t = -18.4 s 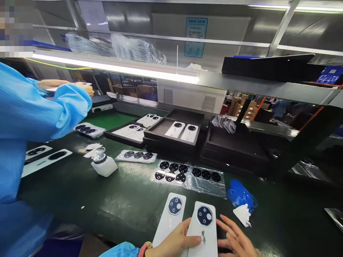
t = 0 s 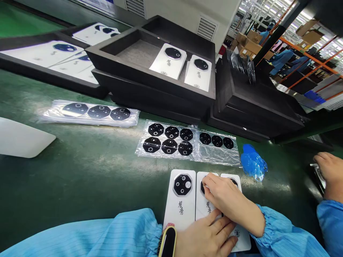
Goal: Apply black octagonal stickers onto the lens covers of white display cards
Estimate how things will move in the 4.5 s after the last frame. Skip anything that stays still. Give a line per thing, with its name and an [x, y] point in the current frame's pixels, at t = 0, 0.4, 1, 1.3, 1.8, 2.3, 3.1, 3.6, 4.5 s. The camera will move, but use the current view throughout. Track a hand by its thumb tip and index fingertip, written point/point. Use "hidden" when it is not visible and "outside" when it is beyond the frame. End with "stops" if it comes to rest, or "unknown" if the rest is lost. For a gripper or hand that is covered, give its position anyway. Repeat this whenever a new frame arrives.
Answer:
left hand: [233, 247]/[236, 235] [234, 247]/[237, 235] [233, 249]/[236, 235] [233, 248]/[236, 235] [227, 244]/[229, 236] [228, 240]/[228, 237] [231, 241]/[227, 240] [231, 244]/[229, 237] [230, 245]/[226, 240]
right hand: [209, 184]/[206, 192] [211, 186]/[207, 193] [209, 184]/[206, 191] [210, 184]/[206, 190] [188, 189]/[186, 199] [190, 192]/[183, 199] [190, 189]/[183, 198] [187, 186]/[185, 196] [184, 181]/[179, 194]

